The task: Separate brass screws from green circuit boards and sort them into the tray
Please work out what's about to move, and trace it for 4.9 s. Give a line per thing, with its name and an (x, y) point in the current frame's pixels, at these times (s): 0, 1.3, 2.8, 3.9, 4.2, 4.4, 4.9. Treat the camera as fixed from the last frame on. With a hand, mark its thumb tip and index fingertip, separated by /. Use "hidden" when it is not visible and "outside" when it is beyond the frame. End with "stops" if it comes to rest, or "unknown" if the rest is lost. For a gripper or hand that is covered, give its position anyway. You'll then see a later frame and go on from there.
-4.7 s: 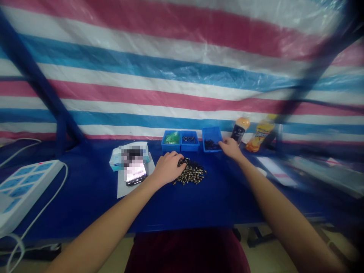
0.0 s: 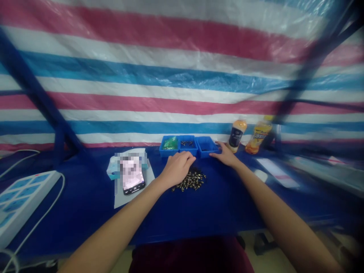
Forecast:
left hand: (194, 157)/(192, 164) (191, 159)/(192, 162) (190, 168)/(191, 160) (187, 160)/(189, 162) (182, 157)/(182, 162) (183, 159)/(183, 163) (184, 162)/(186, 165)
right hand: (210, 154)/(216, 142) (193, 161)/(190, 160) (196, 164)/(192, 164) (193, 156)/(199, 164) (199, 149)/(197, 145) (198, 160)/(194, 158) (201, 166)/(199, 168)

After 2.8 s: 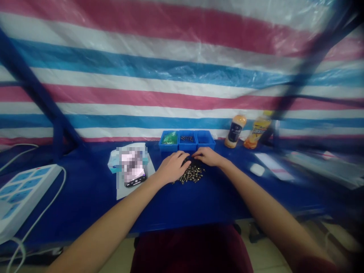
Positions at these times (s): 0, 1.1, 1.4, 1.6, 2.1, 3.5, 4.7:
left hand: (190, 162)/(190, 155) (187, 154)/(189, 156) (182, 151)/(183, 156) (183, 153)/(183, 157) (184, 156)/(186, 159) (187, 159)/(188, 162) (188, 159)/(189, 161)
right hand: (196, 158)/(192, 159) (193, 150)/(199, 158) (198, 143)/(197, 140) (198, 154)/(194, 153) (200, 160)/(198, 162) (198, 149)/(195, 148) (186, 141)/(187, 139)

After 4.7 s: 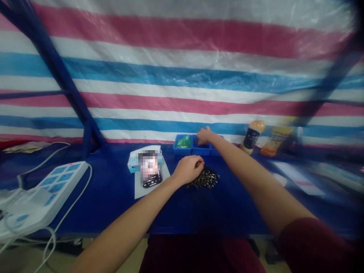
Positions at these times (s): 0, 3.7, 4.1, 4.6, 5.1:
left hand: (202, 163)/(203, 166) (189, 262)/(198, 262) (216, 168)/(211, 169) (218, 176)/(213, 178) (212, 170)/(209, 174)
right hand: (199, 145)/(200, 143) outside (211, 160)/(206, 159) (210, 169)/(206, 170) (209, 166)/(205, 167)

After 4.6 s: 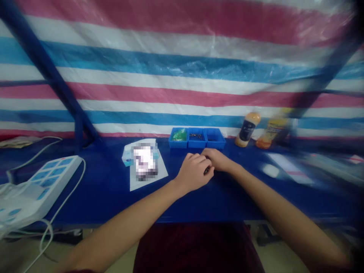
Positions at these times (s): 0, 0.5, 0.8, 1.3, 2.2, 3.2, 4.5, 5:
left hand: (212, 168)/(208, 170) (207, 162)/(204, 166) (189, 149)/(181, 151) (179, 142)/(168, 144) (199, 158)/(194, 156) (199, 154)/(198, 152) (198, 157)/(194, 157) (199, 155)/(197, 159)
right hand: (205, 162)/(201, 162) (204, 159)/(200, 160) (204, 155)/(200, 155) (208, 158)/(204, 158) (208, 155)/(206, 156) (201, 149)/(204, 156) (208, 156)/(207, 158) (202, 155)/(202, 151)

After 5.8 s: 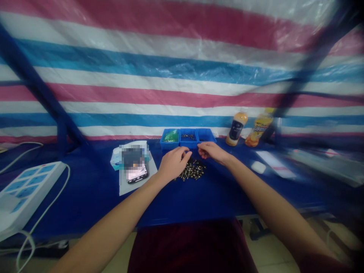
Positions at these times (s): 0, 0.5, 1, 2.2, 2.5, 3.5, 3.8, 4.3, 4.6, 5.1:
right hand: (197, 144)/(200, 152) (199, 152)/(198, 152) (199, 154)/(196, 155) (204, 138)/(204, 140) (200, 148)/(200, 148) (195, 160)/(196, 160) (196, 161)/(197, 160) (196, 157)/(198, 158) (195, 150)/(195, 151) (190, 152)/(191, 152)

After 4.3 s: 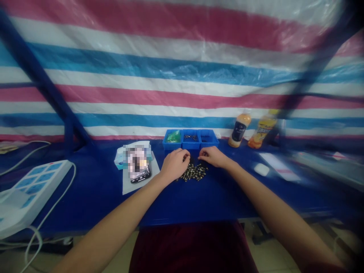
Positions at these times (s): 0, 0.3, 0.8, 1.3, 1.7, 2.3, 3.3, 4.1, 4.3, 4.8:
right hand: (198, 158)/(200, 158) (197, 150)/(197, 151) (192, 152)/(194, 152) (194, 154)/(195, 153) (195, 150)/(199, 156) (204, 138)/(203, 137) (203, 161)/(199, 161) (196, 156)/(194, 145) (195, 158)/(192, 148) (197, 147)/(198, 155)

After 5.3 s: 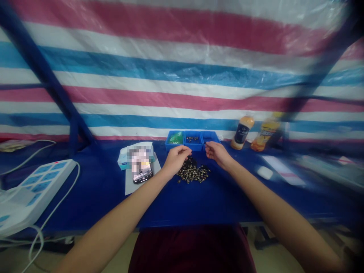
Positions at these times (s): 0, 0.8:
right hand: (206, 143)/(207, 148) (207, 165)/(200, 165)

